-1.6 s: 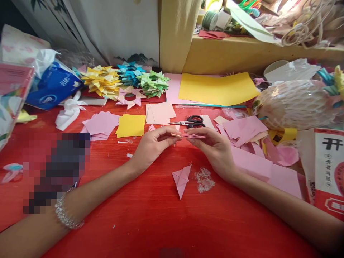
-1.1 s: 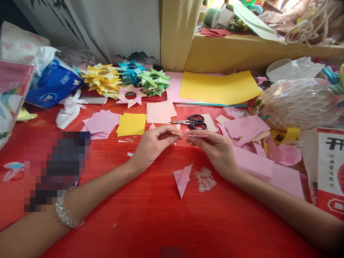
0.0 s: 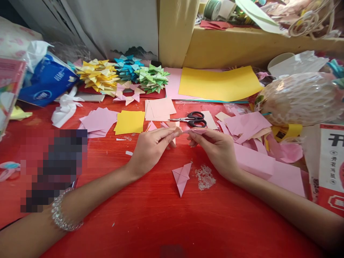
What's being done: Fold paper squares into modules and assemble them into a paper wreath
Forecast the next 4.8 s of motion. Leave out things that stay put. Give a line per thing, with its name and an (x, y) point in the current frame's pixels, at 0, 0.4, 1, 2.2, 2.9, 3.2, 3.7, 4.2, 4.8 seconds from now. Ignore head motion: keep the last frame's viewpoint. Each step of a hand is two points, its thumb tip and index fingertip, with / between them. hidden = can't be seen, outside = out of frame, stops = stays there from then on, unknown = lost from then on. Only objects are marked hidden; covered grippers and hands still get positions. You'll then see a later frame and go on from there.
pink folded paper module: (193, 131) (195, 133) (195, 135) (193, 141) (193, 135) (194, 134) (194, 136) (194, 137) (196, 133)
left hand: (180, 134)/(184, 134) (179, 133)/(181, 139) (179, 135)/(182, 141) (180, 139)/(188, 133) (182, 139)/(189, 135) (183, 141)/(187, 141) (181, 138)/(187, 138) (180, 139)/(188, 135) (179, 139)/(187, 134)
right hand: (192, 134)/(188, 136) (190, 135)/(189, 146) (190, 136)/(191, 150) (192, 140)/(183, 139) (190, 140)/(189, 143) (194, 136)/(191, 139) (193, 138)/(189, 139) stops

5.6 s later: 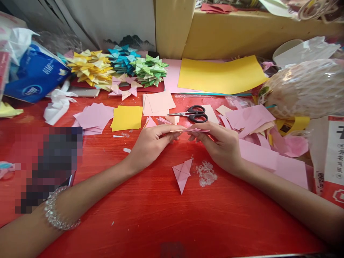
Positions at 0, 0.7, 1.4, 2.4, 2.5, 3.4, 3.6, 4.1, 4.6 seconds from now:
peach folded paper module (start of wreath chain): (176, 131) (177, 130) (178, 133) (168, 134) (166, 133) (172, 136) (173, 139) (144, 119) (155, 124)
pink folded paper module: (196, 130) (195, 131) (193, 132) (177, 122) (175, 119) (182, 126) (182, 126) (152, 103) (162, 107)
pink folded paper module: (182, 173) (182, 173) (182, 173) (182, 173) (182, 175) (190, 132) (188, 133) (182, 127) (177, 132)
left hand: (179, 133)/(187, 130) (181, 134)/(186, 129) (183, 136)/(179, 146) (175, 124)/(176, 137) (172, 122)/(174, 136) (179, 128)/(181, 137) (180, 128)/(182, 138) (148, 107)/(148, 124) (161, 113)/(163, 127)
right hand: (196, 132)/(189, 132) (196, 133)/(187, 132) (186, 136)/(192, 151) (179, 159)/(186, 155) (182, 181)/(178, 160) (188, 134)/(185, 130) (187, 137)/(182, 126) (191, 127)/(183, 121) (174, 110)/(179, 118)

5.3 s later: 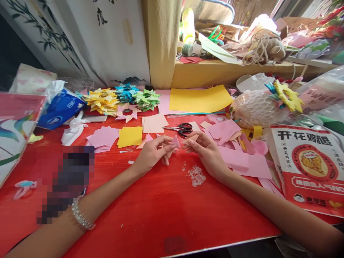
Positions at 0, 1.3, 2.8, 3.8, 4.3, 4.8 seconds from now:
pink folded paper module: (175, 142) (170, 142) (178, 151) stops
peach folded paper module: (188, 144) (194, 142) (194, 152) (194, 146) (195, 150) (194, 156)
left hand: (177, 146)/(176, 146) (177, 151)/(180, 150) (178, 155)/(181, 153) stops
right hand: (191, 141)/(189, 138) (195, 144)/(194, 133) (196, 152)/(186, 154) (192, 152)/(188, 155) (192, 153)/(188, 155) (196, 153)/(189, 155)

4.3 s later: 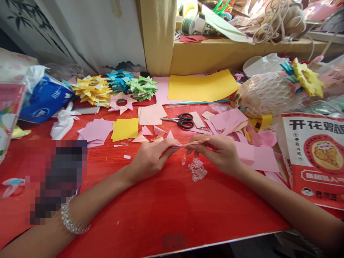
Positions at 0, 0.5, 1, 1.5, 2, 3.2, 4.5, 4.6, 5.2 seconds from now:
peach folded paper module (start of wreath chain): hidden hidden hidden hidden hidden (171, 156) (162, 155) stops
pink folded paper module: (177, 145) (177, 145) (177, 146) (177, 149) (178, 150) (176, 144) (166, 140) stops
pink folded paper module: (170, 135) (170, 135) (170, 135) (170, 135) (170, 135) (170, 135) (177, 126) (180, 121) (180, 122)
peach folded paper module: (196, 143) (195, 150) (195, 146) (195, 149) (195, 156) (188, 145) (177, 138) stops
left hand: (177, 149)/(180, 146) (177, 149)/(181, 147) (177, 150)/(180, 147) (178, 151)/(180, 149) (178, 153)/(182, 149) (179, 145)/(177, 151) (173, 139)/(170, 149) (172, 137)/(169, 148) (172, 137)/(168, 145)
right hand: (192, 147)/(188, 149) (196, 146)/(189, 148) (194, 146)/(186, 149) (196, 147)/(186, 150) (198, 155)/(184, 154) (185, 144)/(191, 159) (181, 126)/(180, 113) (183, 122)/(181, 118) (182, 122)/(177, 117)

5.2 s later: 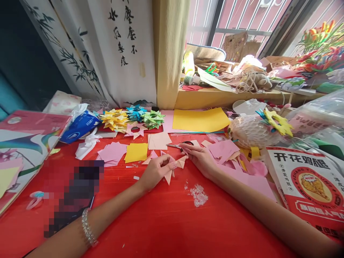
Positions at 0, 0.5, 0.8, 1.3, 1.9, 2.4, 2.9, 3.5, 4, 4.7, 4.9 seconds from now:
peach folded paper module (start of wreath chain): (168, 176) (168, 168) (168, 169) (168, 172) (171, 170) (177, 164) (178, 166) (179, 169) (178, 169) (177, 173) (177, 174)
pink folded paper module: (172, 164) (165, 157) (166, 159) (166, 162) (169, 162) (172, 162) (172, 162) (174, 164) (173, 164) (173, 167) (173, 168)
pink folded paper module: (184, 150) (180, 150) (181, 156) (181, 157) (186, 151) (185, 155) (186, 157) (187, 158) (185, 156) stops
peach folded paper module: (181, 162) (173, 151) (173, 153) (173, 155) (173, 154) (173, 157) stops
left hand: (178, 162)/(174, 169) (173, 154)/(172, 153) (174, 155)/(173, 159) (175, 157)/(174, 158) (174, 156)/(174, 157) (175, 159)/(175, 158) (176, 160)/(176, 159) (176, 160)/(175, 160) (175, 159)/(176, 158) (176, 161)/(179, 167) (177, 161)/(178, 168)
right hand: (186, 149)/(181, 145) (181, 154)/(175, 153) (179, 157)/(174, 156) (179, 157)/(177, 157) (185, 150)/(186, 151) (187, 155)/(184, 156) (187, 157)/(182, 157) (187, 159)/(182, 159) (186, 157)/(180, 158) (186, 157)/(182, 159) (185, 156)/(184, 164)

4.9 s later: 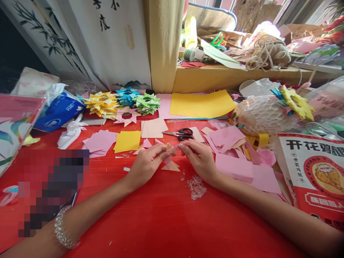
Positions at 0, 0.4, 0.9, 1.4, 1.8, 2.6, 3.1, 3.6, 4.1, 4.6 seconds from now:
peach folded paper module (start of wreath chain): (171, 166) (170, 171) (169, 172) (167, 174) (167, 207) (170, 200) (169, 201) (169, 201) (168, 202) (174, 171)
pink folded paper module: (167, 159) (166, 162) (167, 163) (165, 164) (167, 192) (168, 185) (168, 186) (168, 187) (167, 187) (166, 162)
pink folded paper module: (178, 147) (177, 150) (176, 152) (176, 152) (185, 179) (185, 173) (186, 174) (186, 174) (186, 175) (173, 145)
peach folded paper module: (169, 148) (168, 149) (169, 150) (168, 150) (173, 176) (173, 169) (174, 171) (173, 170) (173, 171) hidden
light pink folded paper module: (159, 142) (159, 142) (159, 142) (159, 142) (159, 142) (158, 145) (165, 135) stops
left hand: (171, 151)/(173, 159) (172, 151)/(175, 159) (172, 151)/(176, 157) (173, 153)/(173, 160) (180, 180)/(172, 185) (182, 172)/(179, 179) (181, 173)/(176, 181) (180, 173)/(176, 181) (179, 175)/(176, 182) (169, 147)/(171, 151)
right hand: (181, 145)/(180, 155) (178, 145)/(184, 159) (177, 147)/(178, 160) (175, 147)/(180, 162) (175, 143)/(172, 144) (167, 146)/(163, 147) (163, 156)/(154, 153) (163, 160)/(158, 159) (164, 165)/(157, 162) (168, 150)/(166, 153)

